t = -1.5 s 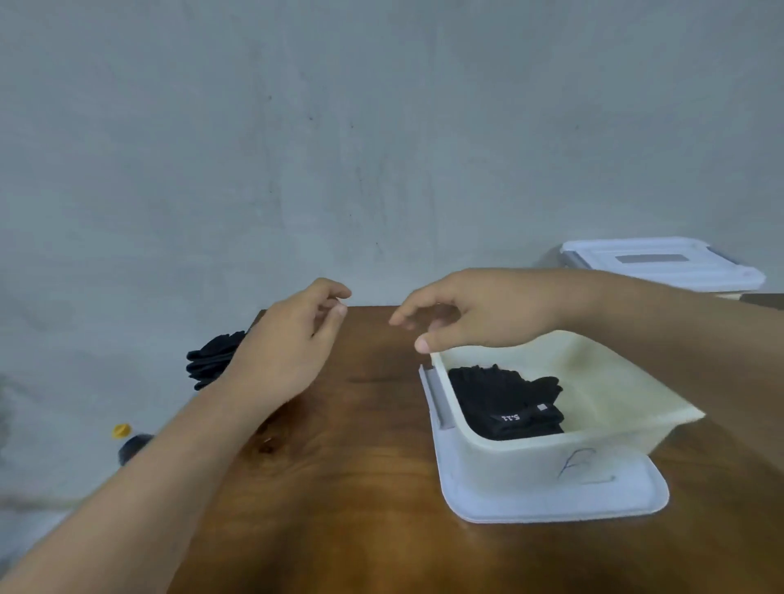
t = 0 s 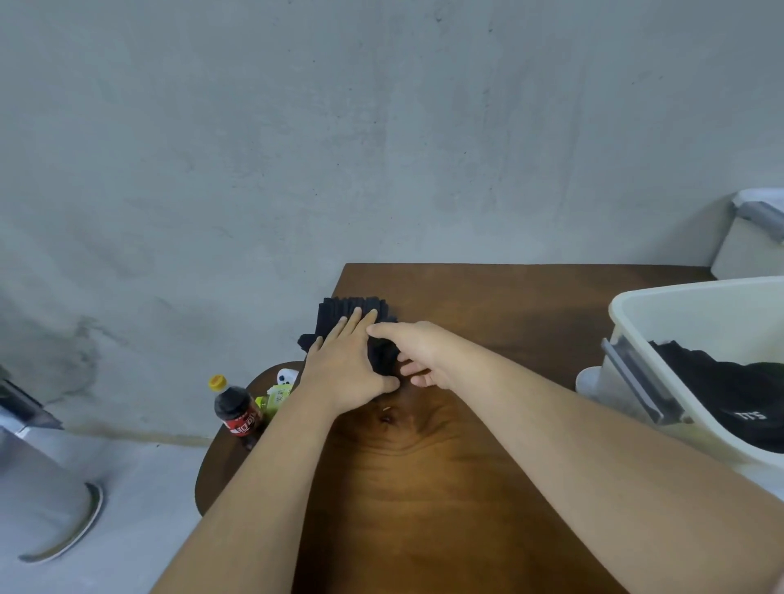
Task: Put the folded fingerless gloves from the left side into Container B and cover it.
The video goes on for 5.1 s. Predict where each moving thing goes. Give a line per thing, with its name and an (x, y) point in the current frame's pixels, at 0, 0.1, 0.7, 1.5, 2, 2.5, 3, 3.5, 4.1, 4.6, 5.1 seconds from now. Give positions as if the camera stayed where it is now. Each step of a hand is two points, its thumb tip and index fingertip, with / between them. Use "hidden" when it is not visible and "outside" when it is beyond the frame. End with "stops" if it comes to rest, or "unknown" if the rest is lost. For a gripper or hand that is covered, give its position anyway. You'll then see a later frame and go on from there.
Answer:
stack of black fingerless gloves: (355, 328) (354, 329) (351, 333) (375, 305) (742, 206) outside outside outside outside outside outside
left hand: (400, 374)/(372, 302) (402, 373)/(366, 301) (399, 371)/(346, 294) (379, 315)/(369, 245) outside/(747, 96) outside outside outside outside/(780, 303) outside (667, 279)/(672, 278)
right hand: (370, 327)/(391, 335) (368, 331)/(387, 336) (359, 344)/(365, 327) (386, 285)/(376, 277) (748, 157)/(684, 161) outside outside outside outside/(759, 333) outside/(745, 367) outside

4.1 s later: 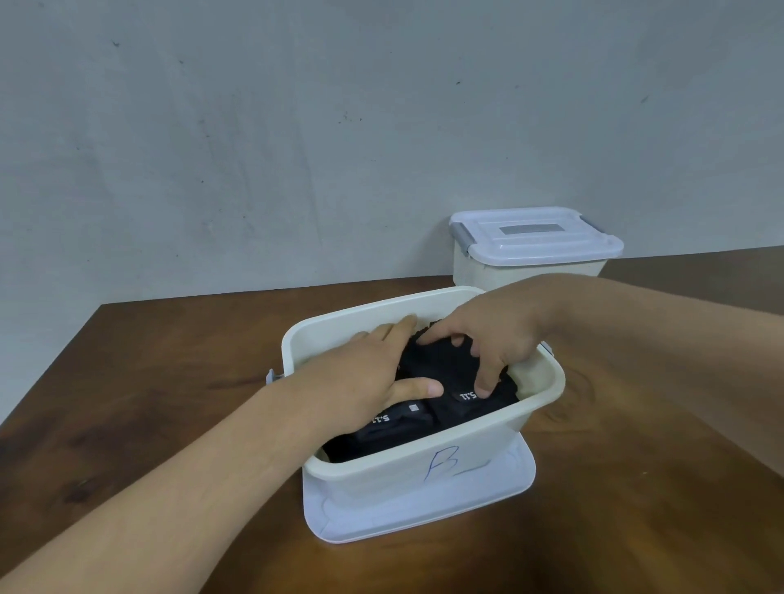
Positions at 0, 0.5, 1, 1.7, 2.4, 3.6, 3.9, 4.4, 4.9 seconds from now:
stack of black fingerless gloves: (456, 374) (447, 383) (451, 375) (378, 290) (362, 281) (356, 284) (353, 285) hidden hidden
stack of black fingerless gloves: (374, 429) (374, 429) (374, 429) (301, 295) (294, 287) (277, 293) (270, 295) hidden hidden
white plastic container marked B: (419, 410) (419, 410) (411, 401) (346, 303) (336, 300) (333, 321) stops
white plastic lid with handle: (419, 502) (419, 502) (419, 502) (419, 502) (419, 502) (348, 267) (305, 149) (325, 251) (329, 263)
left hand: (440, 383)/(421, 315) (424, 364)/(423, 309) (293, 312)/(313, 308) (243, 259)/(253, 238) (234, 249)/(239, 244) (143, 207)/(194, 236) (83, 107)/(151, 148) (182, 212)/(204, 236) (251, 258)/(246, 247)
right hand: (478, 397)/(416, 342) (461, 412)/(414, 371) (491, 316)/(481, 283) (433, 252)/(416, 242) (406, 244)/(393, 244) (506, 180)/(484, 195) (462, 129)/(452, 139) (429, 212)/(433, 230) (356, 244)/(353, 232)

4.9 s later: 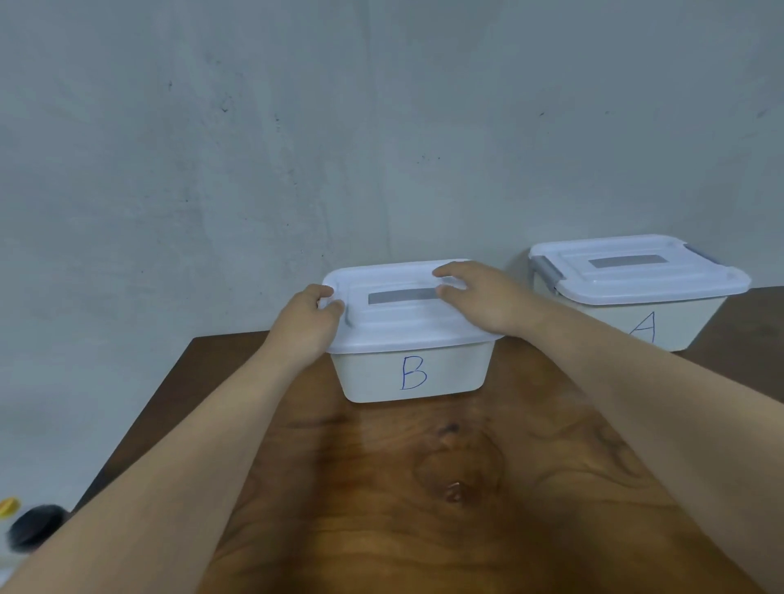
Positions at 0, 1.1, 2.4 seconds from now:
left hand: (336, 299)/(329, 287) (332, 294)/(327, 286) (406, 291)/(398, 312)
right hand: (440, 284)/(434, 270) (424, 293)/(426, 274) (551, 289)/(564, 270)

